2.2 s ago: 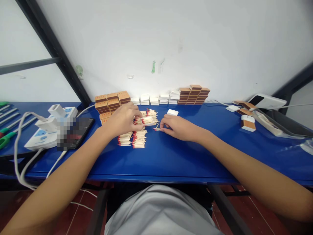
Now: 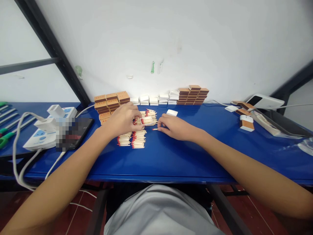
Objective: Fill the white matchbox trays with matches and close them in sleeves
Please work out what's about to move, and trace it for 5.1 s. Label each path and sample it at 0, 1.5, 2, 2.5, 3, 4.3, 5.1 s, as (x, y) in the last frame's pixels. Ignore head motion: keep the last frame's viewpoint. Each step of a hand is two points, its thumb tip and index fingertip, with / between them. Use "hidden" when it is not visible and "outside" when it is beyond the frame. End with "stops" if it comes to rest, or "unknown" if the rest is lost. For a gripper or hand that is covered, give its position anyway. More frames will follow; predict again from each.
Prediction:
red-tipped match: (156, 129) (152, 121) hidden hidden hidden hidden hidden
red-tipped match: hidden hidden hidden (151, 128) (153, 130) (152, 119) hidden
left hand: (143, 126)/(141, 121) (146, 130)/(146, 126) (139, 120)/(136, 117) (141, 122)/(138, 118) (141, 123)/(140, 120) (146, 127)/(145, 124) (141, 121)/(138, 118)
right hand: (159, 128)/(160, 129) (158, 122)/(157, 124) (154, 126)/(151, 126) (155, 126)/(155, 128) (156, 128)/(158, 131) (157, 122)/(156, 123) (155, 126)/(156, 127)

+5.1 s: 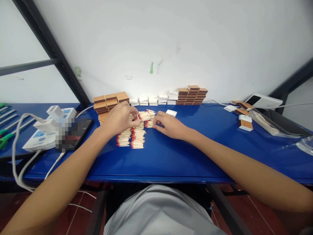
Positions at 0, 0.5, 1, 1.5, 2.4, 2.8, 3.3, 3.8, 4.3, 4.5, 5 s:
white matchbox tray: (135, 117) (135, 118) (135, 118) (135, 118) (137, 120) (137, 120) (138, 122) stops
few red-tipped matches: hidden hidden hidden hidden (154, 131) (154, 132) (154, 131) (154, 129) (154, 126) (152, 122) (152, 120)
left hand: (140, 122)/(137, 118) (141, 122)/(138, 118) (140, 122)/(138, 118) (140, 122)/(138, 119) (140, 123)/(138, 119) (141, 123)/(139, 120) (142, 126)/(140, 121) (141, 125)/(139, 121) (141, 126)/(140, 121) stops

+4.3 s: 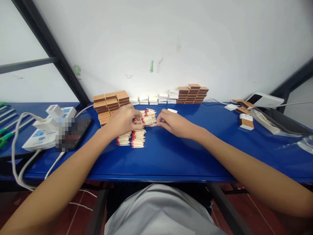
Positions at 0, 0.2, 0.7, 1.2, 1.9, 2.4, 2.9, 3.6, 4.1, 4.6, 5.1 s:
white matchbox tray: (138, 121) (140, 123) (139, 122) (137, 119) (134, 117) (135, 117) (138, 121) (141, 123) (142, 124) (154, 129) (155, 132)
few red-tipped matches: hidden hidden hidden hidden hidden (150, 127) (155, 122) (154, 126) (153, 127) hidden hidden
left hand: (142, 125)/(140, 121) (144, 127)/(143, 123) (143, 126)/(143, 122) (141, 122)/(139, 120) (140, 120)/(137, 118) (140, 121)/(138, 117) (143, 125)/(141, 121) (147, 128)/(144, 125) (147, 129)/(145, 125) (149, 133)/(149, 128) (152, 137)/(150, 133)
right hand: (158, 123)/(159, 125) (156, 120)/(157, 122) (157, 119)/(156, 121) (155, 126)/(156, 127) (151, 126)/(151, 127) (153, 127)/(153, 127) (158, 121)/(159, 122) (159, 125)/(160, 125) (158, 126)/(159, 126) (157, 128)/(156, 129) (159, 132)/(160, 132)

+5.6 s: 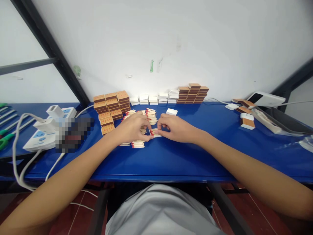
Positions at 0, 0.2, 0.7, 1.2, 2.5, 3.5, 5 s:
white matchbox tray: (156, 133) (155, 133) (156, 132) (155, 132) (155, 131) (157, 128) (159, 126)
brown matchbox sleeve: (184, 88) (184, 88) (184, 88) (184, 88) (184, 88) (173, 127) (172, 123)
left hand: (152, 137)/(150, 133) (152, 137)/(149, 133) (154, 138)/(150, 134) (151, 136)/(149, 132) (151, 136)/(148, 132) (155, 133)/(152, 130) (155, 131)/(154, 126)
right hand: (157, 131)/(160, 132) (156, 131)/(160, 131) (169, 112)/(170, 112) (191, 96)/(192, 99) (185, 90)/(184, 90) (172, 134)/(172, 127) (170, 129)/(169, 121)

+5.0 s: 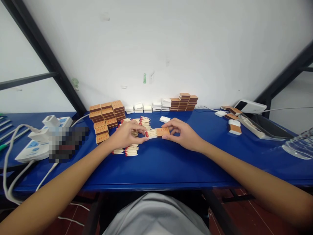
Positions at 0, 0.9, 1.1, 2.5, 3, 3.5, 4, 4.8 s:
white matchbox tray: (152, 134) (157, 136) (158, 135) hidden hidden hidden hidden hidden
white matchbox tray: (165, 119) (165, 119) (165, 119) (165, 119) (165, 119) (165, 119) (163, 120) (134, 122)
brown matchbox sleeve: (163, 132) (166, 136) (167, 134) hidden (93, 110) hidden hidden (94, 108)
left hand: (148, 140)/(148, 135) (154, 143)/(155, 134) (157, 142)/(156, 131) unknown
right hand: (162, 137)/(162, 130) (163, 130)/(159, 134) (164, 126)/(158, 129) (165, 134)/(162, 130) (165, 135)/(163, 134) (166, 134)/(164, 135) (166, 123)/(167, 125) (150, 131)/(149, 130)

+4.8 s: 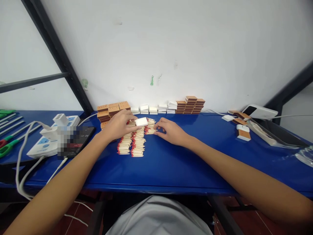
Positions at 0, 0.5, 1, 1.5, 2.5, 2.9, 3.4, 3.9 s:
white matchbox tray: (141, 122) (142, 124) (151, 132) (150, 132) (146, 129) (149, 131) (151, 131) (145, 124)
red-tipped match: hidden hidden hidden hidden (157, 137) (157, 130) (153, 130) hidden
left hand: (142, 127)/(139, 122) (143, 129)/(140, 124) (150, 139)/(148, 132) (150, 137)/(148, 130) (146, 134)/(141, 130) (147, 137)/(146, 129) (151, 137)/(149, 130) (144, 129)/(141, 124)
right hand: (156, 132)/(155, 131) (160, 131)/(161, 132) (159, 131)/(161, 134) (160, 131)/(159, 132) (161, 136)/(162, 138) (162, 130)/(162, 131) (156, 131)/(156, 132) (158, 135)/(160, 136)

